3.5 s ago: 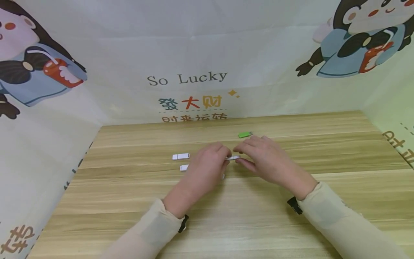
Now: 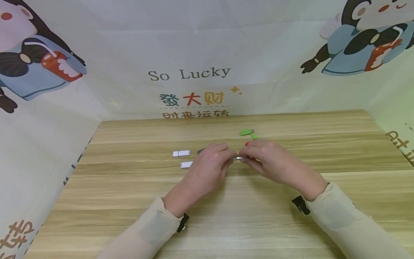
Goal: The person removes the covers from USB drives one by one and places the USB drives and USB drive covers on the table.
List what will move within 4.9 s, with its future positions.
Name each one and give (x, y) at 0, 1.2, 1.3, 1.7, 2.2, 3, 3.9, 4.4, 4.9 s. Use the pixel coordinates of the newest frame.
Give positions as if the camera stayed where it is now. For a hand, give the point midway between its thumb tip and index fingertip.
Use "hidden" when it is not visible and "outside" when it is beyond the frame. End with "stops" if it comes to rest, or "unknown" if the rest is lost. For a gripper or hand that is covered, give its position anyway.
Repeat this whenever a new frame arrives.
white USB drive: (235, 158) (234, 154) (235, 153) (248, 154) (261, 151) (266, 154) (267, 155) (262, 156) (262, 156)
white USB cap: (243, 158) (258, 149) (262, 149) (271, 149) (278, 151) (282, 152) (278, 155) (274, 157) (273, 158)
left hand: (229, 157) (229, 153) (230, 152) (241, 152) (251, 150) (254, 155) (255, 153) (246, 148) (231, 145)
right hand: (233, 158) (247, 151) (250, 151) (259, 151) (267, 152) (270, 153) (268, 156) (266, 156) (264, 158)

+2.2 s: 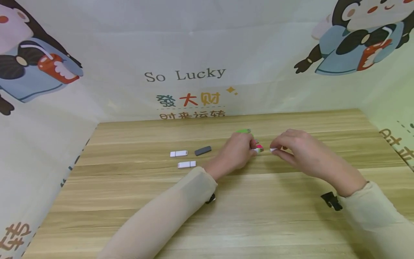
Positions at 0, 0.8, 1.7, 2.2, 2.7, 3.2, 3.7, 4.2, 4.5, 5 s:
white USB cap: (274, 150) (277, 151) (274, 154) (270, 156) (268, 157) (267, 159) (268, 159) (269, 159) (269, 159) hidden
left hand: (248, 150) (251, 154) (251, 153) (242, 147) (227, 145) (210, 144) (201, 143) (192, 141) (191, 140) (194, 141)
right hand: (262, 151) (265, 151) (264, 155) (262, 155) (260, 158) (258, 159) (258, 159) (259, 156) (255, 151) (243, 147)

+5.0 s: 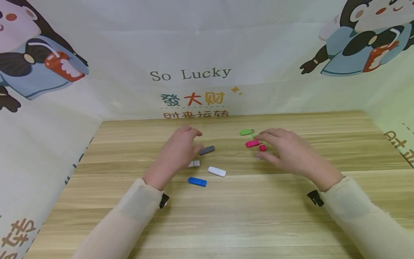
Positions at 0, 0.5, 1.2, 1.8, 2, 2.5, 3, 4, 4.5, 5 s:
gray USB drive: (206, 150) (209, 150) (209, 149) (210, 144) (213, 142) (221, 145) (226, 149) (227, 151) stops
gray USB cap: (212, 148) (213, 148) (213, 149) (214, 144) (217, 142) (226, 144) (232, 148) (234, 150) stops
left hand: (198, 141) (203, 145) (203, 148) (204, 145) (207, 143) (214, 146) (220, 149) (222, 150) stops
right hand: (247, 147) (242, 150) (242, 151) (237, 148) (235, 145) (229, 143) (225, 146) (223, 150) stops

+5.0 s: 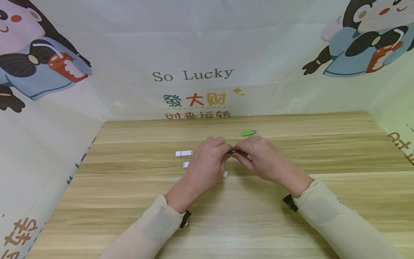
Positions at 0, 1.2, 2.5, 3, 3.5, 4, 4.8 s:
gray USB drive: (232, 152) (230, 153) (228, 151) (223, 145) (225, 137) (229, 134) (231, 136)
gray USB cap: (236, 152) (237, 152) (240, 150) (247, 149) (255, 149) (260, 151) (264, 154)
left hand: (226, 150) (227, 151) (223, 151) (220, 145) (218, 138) (220, 135) (221, 133)
right hand: (226, 152) (226, 152) (229, 152) (237, 151) (245, 150) (250, 153) (253, 156)

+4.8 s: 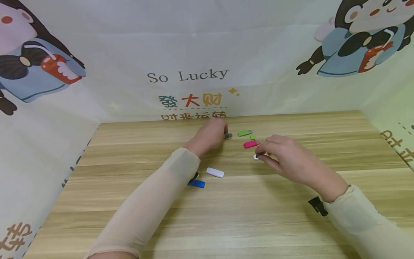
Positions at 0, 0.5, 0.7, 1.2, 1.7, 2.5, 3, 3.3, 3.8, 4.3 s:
gray USB cap: (260, 154) (260, 155) (260, 156) (255, 152) (242, 143) (231, 141) stops
left hand: (218, 134) (217, 134) (217, 134) (216, 131) (206, 130) (195, 144) (194, 148) (198, 150) (202, 152) (206, 155)
right hand: (248, 156) (249, 156) (249, 156) (245, 154) (235, 145) (225, 140) (225, 140) (225, 140) (227, 136) (234, 140)

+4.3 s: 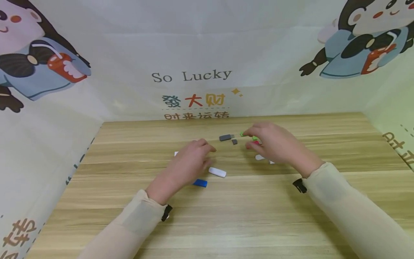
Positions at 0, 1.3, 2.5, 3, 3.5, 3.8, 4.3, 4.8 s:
white USB drive: (217, 172) (219, 173) hidden (224, 153) (229, 152) stops
white USB cap: (224, 174) (224, 174) hidden (230, 152) (236, 151) stops
left hand: (209, 154) (214, 169) unknown
right hand: (237, 141) (244, 154) (242, 154) (235, 149) (228, 149) (227, 150) stops

